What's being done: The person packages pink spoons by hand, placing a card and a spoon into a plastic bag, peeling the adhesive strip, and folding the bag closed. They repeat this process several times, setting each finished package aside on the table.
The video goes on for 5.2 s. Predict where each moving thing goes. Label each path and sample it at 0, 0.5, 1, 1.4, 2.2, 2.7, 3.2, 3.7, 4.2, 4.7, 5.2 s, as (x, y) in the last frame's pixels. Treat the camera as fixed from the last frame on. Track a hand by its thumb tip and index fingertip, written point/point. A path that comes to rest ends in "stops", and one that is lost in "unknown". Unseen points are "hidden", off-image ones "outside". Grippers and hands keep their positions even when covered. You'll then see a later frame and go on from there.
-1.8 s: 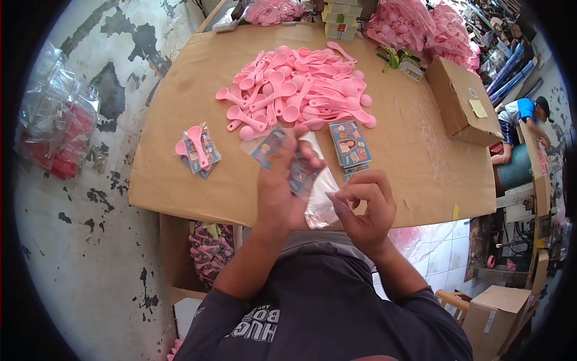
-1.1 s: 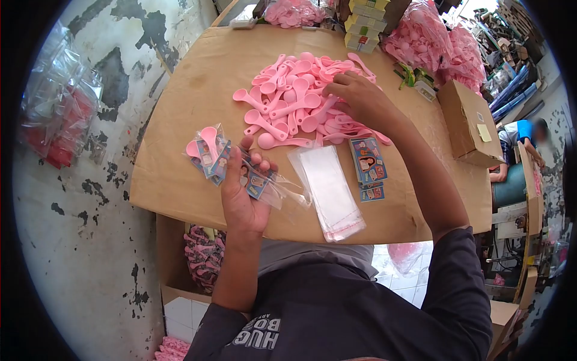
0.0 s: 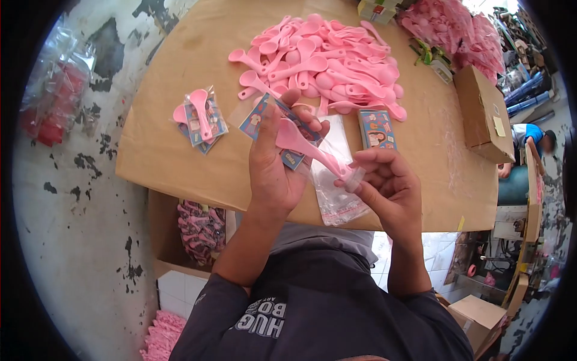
clear plastic bag with blue card: (281, 134) (282, 138) (298, 147) (291, 144) (333, 169) (345, 180) (342, 178) (352, 182) (334, 175) (342, 166) (352, 164)
pink plastic spoon: (307, 147) (301, 157) (299, 138) (288, 136) (341, 143) (346, 149) (350, 155) (364, 162) (346, 153) (352, 146) (361, 142)
left hand: (265, 104)/(296, 87) (265, 107)/(294, 90) (293, 115)/(323, 105) (285, 106)/(318, 95) (339, 144)/(336, 116) (357, 169)/(357, 116) (348, 157)/(349, 138) (355, 161)/(358, 150) (341, 153)/(341, 138) (343, 148)/(343, 132) (336, 142)/(339, 129)
right hand: (354, 181)/(356, 155) (335, 187)/(339, 156) (328, 174)/(353, 143) (359, 158)/(354, 137) (350, 156)/(365, 118) (373, 132)/(378, 113) (456, 125)/(460, 120) (399, 132)/(401, 101) (447, 123)/(449, 106) (377, 151)/(371, 138) (387, 143)/(382, 142)

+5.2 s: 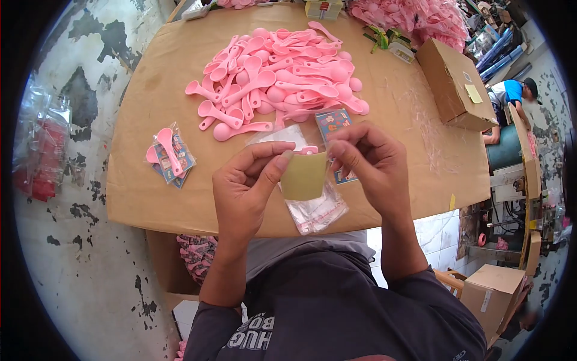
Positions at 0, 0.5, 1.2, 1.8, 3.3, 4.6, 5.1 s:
clear plastic bag with blue card: (304, 174) (290, 171) (295, 171) (306, 175) (314, 174) (183, 149) (183, 149)
pink plastic spoon: (309, 151) (294, 148) (299, 145) (312, 150) (323, 142) (179, 146) (179, 146)
left hand: (283, 156)/(287, 142) (266, 154)/(269, 139) (273, 150)/(271, 132) (286, 156)/(285, 137) (306, 175)/(305, 145) (201, 171)/(199, 159) (276, 193)/(290, 187)
right hand: (336, 145)/(332, 145) (412, 106)/(412, 98) (411, 133)/(400, 136) (329, 151)/(323, 143) (333, 155)/(343, 121) (314, 207)/(314, 192) (318, 190)/(320, 182)

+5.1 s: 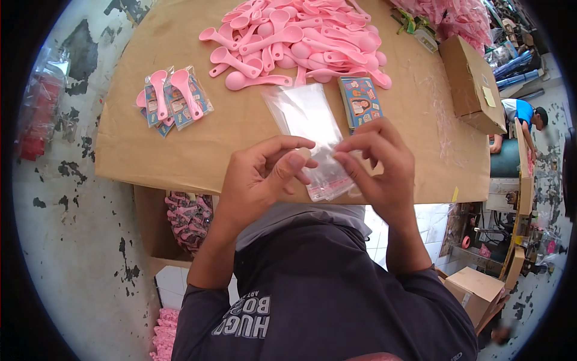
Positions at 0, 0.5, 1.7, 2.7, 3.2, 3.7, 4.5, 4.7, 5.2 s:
clear plastic bag: (311, 140) (295, 151) (294, 109) (316, 105) (308, 102) (299, 123) (235, 118) (223, 127) (214, 131)
blue printed card: (361, 101) (361, 101) (357, 115) (346, 133) (314, 103) (302, 124) (232, 114) (216, 122) (213, 126)
left hand: (299, 148)/(310, 146) (287, 144)/(294, 129) (305, 104)/(307, 84) (333, 109)/(334, 90) (339, 117)/(339, 100) (281, 86)/(273, 45) (212, 89)/(224, 65) (181, 97)/(198, 72) (181, 113)/(197, 80)
right hand: (342, 153)/(346, 144) (381, 111)/(389, 111) (370, 128)/(362, 121) (359, 135)/(352, 128) (353, 113)/(355, 104) (331, 134)/(330, 123) (339, 143)/(337, 141) (348, 47)/(349, 40) (307, 42)/(310, 30)

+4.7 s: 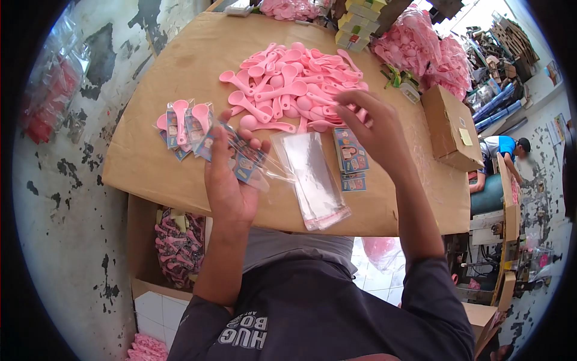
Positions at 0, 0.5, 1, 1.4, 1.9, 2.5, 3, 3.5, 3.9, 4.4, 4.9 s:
clear plastic bag: (243, 158) (237, 160) (217, 147) (259, 147) (292, 158) (324, 176) (318, 171) (323, 176) (331, 179) stops
blue printed card: (234, 154) (231, 157) (212, 146) (251, 144) (288, 155) (313, 166) (317, 175) (322, 182) (330, 184) stops
pink plastic spoon: hidden hidden (343, 98) (291, 157) (283, 146) (317, 159) hidden hidden hidden hidden hidden
left hand: (215, 127)/(227, 110) (216, 139)/(227, 116) (186, 133)/(195, 110) (229, 131)/(241, 105) (277, 133)/(292, 117) (285, 129)/(310, 123) (318, 160)/(318, 136) (324, 173)/(324, 133) (332, 179)/(340, 138) (329, 172)/(331, 133) (332, 179)/(340, 136)
right hand: (344, 104)/(345, 98) (310, 96)/(314, 86) (381, 101)/(382, 97) (338, 160)/(338, 154) (317, 174)/(334, 145) (332, 173)/(324, 159) (339, 156)/(351, 132) (346, 143)/(351, 129) (360, 140)/(361, 132) (380, 140)/(380, 130) (358, 139)/(358, 129)

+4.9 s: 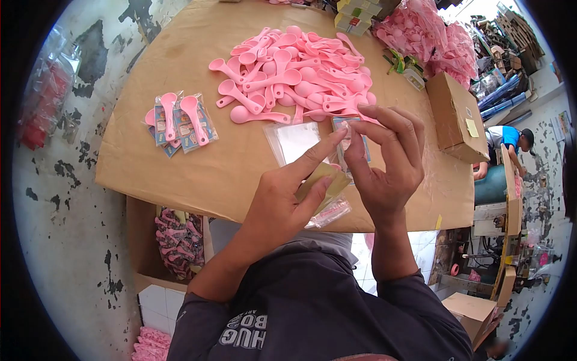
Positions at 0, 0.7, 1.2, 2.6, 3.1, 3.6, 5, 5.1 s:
clear plastic bag: (326, 179) (318, 174) (323, 169) (327, 157) (183, 127) (174, 116) (175, 122) (175, 122)
blue printed card: (325, 184) (318, 177) (323, 174) (327, 157) (185, 130) (174, 116) (175, 125) (175, 125)
pink plastic spoon: hidden (323, 152) (327, 151) hidden (179, 103) (172, 107) (173, 116) (173, 116)
left hand: (328, 178)/(338, 129) (311, 151)/(321, 139) (310, 156)/(315, 139) (313, 163)/(319, 148) (179, 127)/(184, 103) (198, 143)/(202, 121) (308, 234)/(314, 222) (291, 220)/(295, 206)
right hand: (358, 133)/(358, 122) (413, 149)/(399, 153) (352, 155)/(349, 145) (353, 167)/(355, 153) (366, 163)/(367, 158) (432, 121)/(430, 107) (343, 214)/(348, 191) (335, 215)/(346, 189)

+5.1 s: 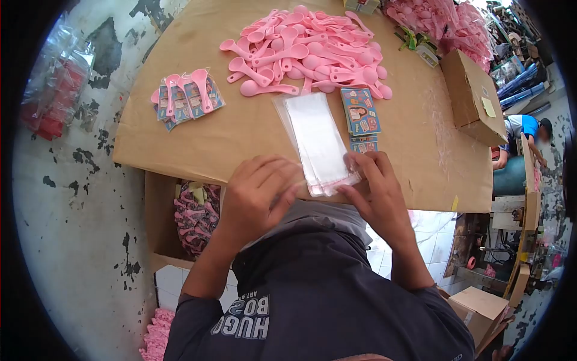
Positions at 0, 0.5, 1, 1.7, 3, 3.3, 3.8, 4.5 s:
clear plastic bag: (317, 143) (310, 144) (308, 144) (288, 144) (299, 119) (300, 114) (292, 119) (300, 116)
blue printed card: (360, 111) (360, 111) (360, 111) (360, 111) (341, 126) (339, 134) (339, 139) (337, 146)
left hand: (296, 185)/(300, 170) (295, 184)/(298, 168) (306, 182)/(308, 163) (279, 140)/(285, 130) (300, 113)/(307, 97) (303, 109)/(309, 96) (302, 114)/(306, 101) (308, 113)/(314, 101)
right hand: (344, 183)/(354, 157) (323, 176)/(330, 158) (352, 164)/(353, 159) (362, 137)/(373, 125) (353, 132)/(350, 128) (352, 140)/(348, 134) (355, 143)/(349, 137) (349, 150)/(343, 146)

